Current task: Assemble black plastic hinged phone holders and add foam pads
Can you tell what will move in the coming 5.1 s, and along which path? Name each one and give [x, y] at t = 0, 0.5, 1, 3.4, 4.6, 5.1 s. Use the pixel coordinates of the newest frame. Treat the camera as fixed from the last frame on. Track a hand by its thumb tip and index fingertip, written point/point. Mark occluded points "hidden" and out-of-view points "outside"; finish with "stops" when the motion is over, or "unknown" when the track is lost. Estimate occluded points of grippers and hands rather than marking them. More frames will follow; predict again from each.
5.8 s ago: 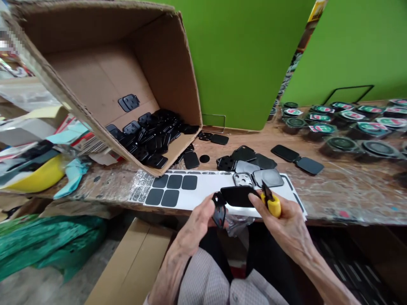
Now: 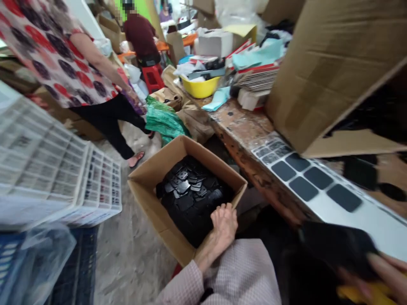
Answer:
yellow utility knife: hidden [363, 303] hidden outside outside outside
open cardboard box of black parts: [188, 197] [335, 168] stops
black hinged phone holder: hidden [290, 232] [337, 260] outside stops
left hand: [230, 211]/[228, 205] [318, 215]/[309, 212] [384, 265]/[391, 298] [361, 107]/[357, 108] outside outside/[406, 251]

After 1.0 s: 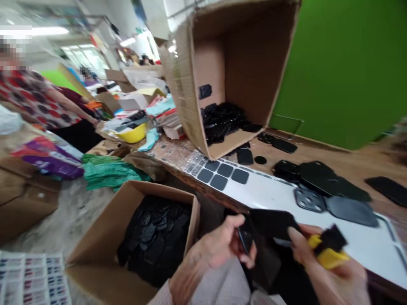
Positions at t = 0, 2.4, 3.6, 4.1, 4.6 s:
yellow utility knife: hidden outside [315, 226] [281, 253] [302, 254]
black hinged phone holder: [266, 228] [332, 155] stops
black hinged phone holder: hidden hidden [268, 190] [241, 210] [295, 209]
left hand: [247, 219]/[258, 238] [228, 126]/[229, 126] [268, 190]/[273, 188] [261, 207]/[265, 202] [271, 214]/[268, 209]

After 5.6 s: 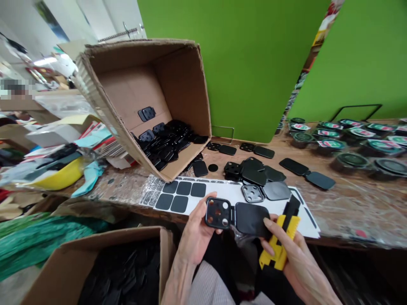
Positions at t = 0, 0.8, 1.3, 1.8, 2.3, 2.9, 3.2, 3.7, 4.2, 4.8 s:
yellow utility knife: [280, 236] [283, 190] [284, 178] [287, 177] [251, 186] [246, 216] [235, 239] [282, 230] [291, 226] [276, 238]
black hinged phone holder: [237, 217] [253, 172] [248, 158] stops
black hinged phone holder: hidden hidden hidden hidden [226, 178] [225, 194] [221, 208] [244, 214] [245, 219] [234, 216]
left hand: [208, 200]/[217, 193] [205, 187]/[208, 186] [180, 156]/[178, 149] [171, 148]/[171, 143] [224, 187]/[216, 172] [222, 193]/[226, 190] [222, 202]/[226, 196] [236, 218]/[230, 206] [227, 214]/[232, 215] [227, 204]/[227, 193]
right hand: [265, 216]/[268, 216] [267, 176]/[277, 180] [265, 169]/[269, 169] [264, 167]/[268, 170] [231, 175]/[239, 187] [235, 211]/[232, 206] [243, 230]/[224, 213] [261, 219]/[261, 218] [273, 213]/[275, 212] [262, 218]/[265, 219]

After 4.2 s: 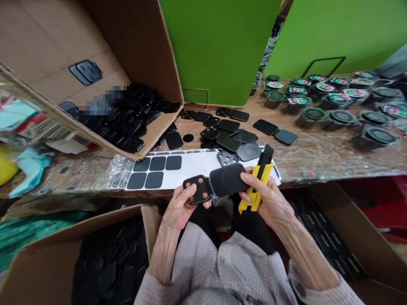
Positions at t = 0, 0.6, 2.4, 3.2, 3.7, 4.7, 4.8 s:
yellow utility knife: [257, 182] [244, 196] [238, 123] [206, 188] [239, 177] [252, 183] [252, 183]
black hinged phone holder: [215, 185] [207, 183] [222, 131] [220, 139] stops
black hinged phone holder: hidden hidden hidden [188, 165] [205, 174] [210, 179] [209, 179]
left hand: [198, 184]/[204, 183] [195, 174]/[195, 163] [151, 136]/[146, 129] [178, 157]/[186, 150] [192, 174]/[203, 181] [180, 175]/[187, 164] [178, 172]/[185, 163]
right hand: [241, 174]/[244, 173] [232, 181]/[236, 181] [232, 129]/[240, 126] [214, 181]/[192, 163] [224, 177]/[217, 177] [236, 175]/[240, 182] [235, 177]/[238, 184]

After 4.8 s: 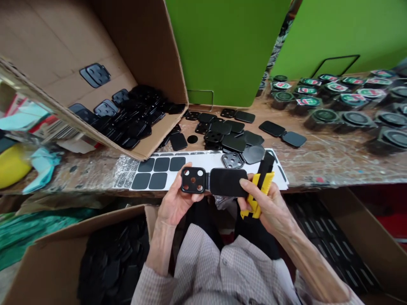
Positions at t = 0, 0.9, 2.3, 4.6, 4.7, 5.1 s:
yellow utility knife: [258, 187] [256, 202] outside hidden [278, 157] [229, 187]
black hinged phone holder: [214, 181] [216, 181] [359, 155] hidden [357, 158] [357, 158]
black hinged phone holder: hidden hidden hidden [158, 123] [181, 134] [215, 165]
left hand: [183, 174]/[190, 165] [185, 160]/[198, 155] [234, 167]/[238, 167] [152, 125]/[158, 126] [176, 137]/[180, 137] [213, 162]/[213, 156]
right hand: [241, 180]/[244, 188] [239, 192]/[241, 196] [375, 163]/[378, 164] unknown

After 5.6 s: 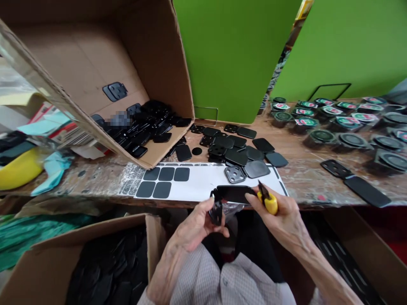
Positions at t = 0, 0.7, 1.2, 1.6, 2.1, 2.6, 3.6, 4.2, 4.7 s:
yellow utility knife: [269, 200] [279, 216] [275, 227] [262, 234] [228, 218] [254, 193] [244, 223] [230, 210] hidden
black hinged phone holder: [230, 198] [233, 208] [235, 211] [225, 210] [203, 198] [198, 202] [205, 200] [197, 194] [192, 206]
left hand: [214, 194]/[229, 208] [212, 206]/[220, 205] [208, 206]/[215, 189] [217, 199]/[216, 185] [207, 194]/[211, 182] [201, 198]/[208, 190] [184, 181]/[194, 175] [205, 191]/[210, 179] [203, 198]/[209, 188]
right hand: [247, 198]/[247, 201] [264, 205]/[265, 205] [261, 212]/[264, 214] [250, 215]/[251, 217] [251, 217]/[224, 203] [241, 198]/[242, 200] [231, 207]/[230, 209] [239, 213]/[223, 200] unknown

